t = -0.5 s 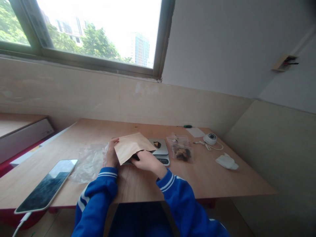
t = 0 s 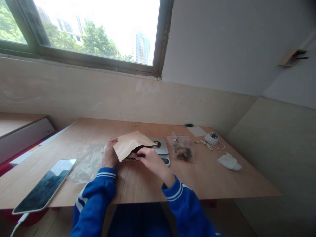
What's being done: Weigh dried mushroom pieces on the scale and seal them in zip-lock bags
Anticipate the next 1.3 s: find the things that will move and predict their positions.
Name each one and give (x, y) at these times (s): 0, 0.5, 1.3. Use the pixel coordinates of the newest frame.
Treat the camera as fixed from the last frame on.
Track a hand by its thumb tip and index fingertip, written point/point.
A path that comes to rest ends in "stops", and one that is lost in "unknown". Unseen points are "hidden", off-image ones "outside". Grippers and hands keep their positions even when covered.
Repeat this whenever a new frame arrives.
brown kraft paper pouch: (131, 145) (132, 140) (130, 134)
dried mushroom piece: (134, 155) (141, 144) (164, 142)
right hand: (137, 158)/(134, 158) (147, 143)/(142, 142) (169, 147)/(165, 145)

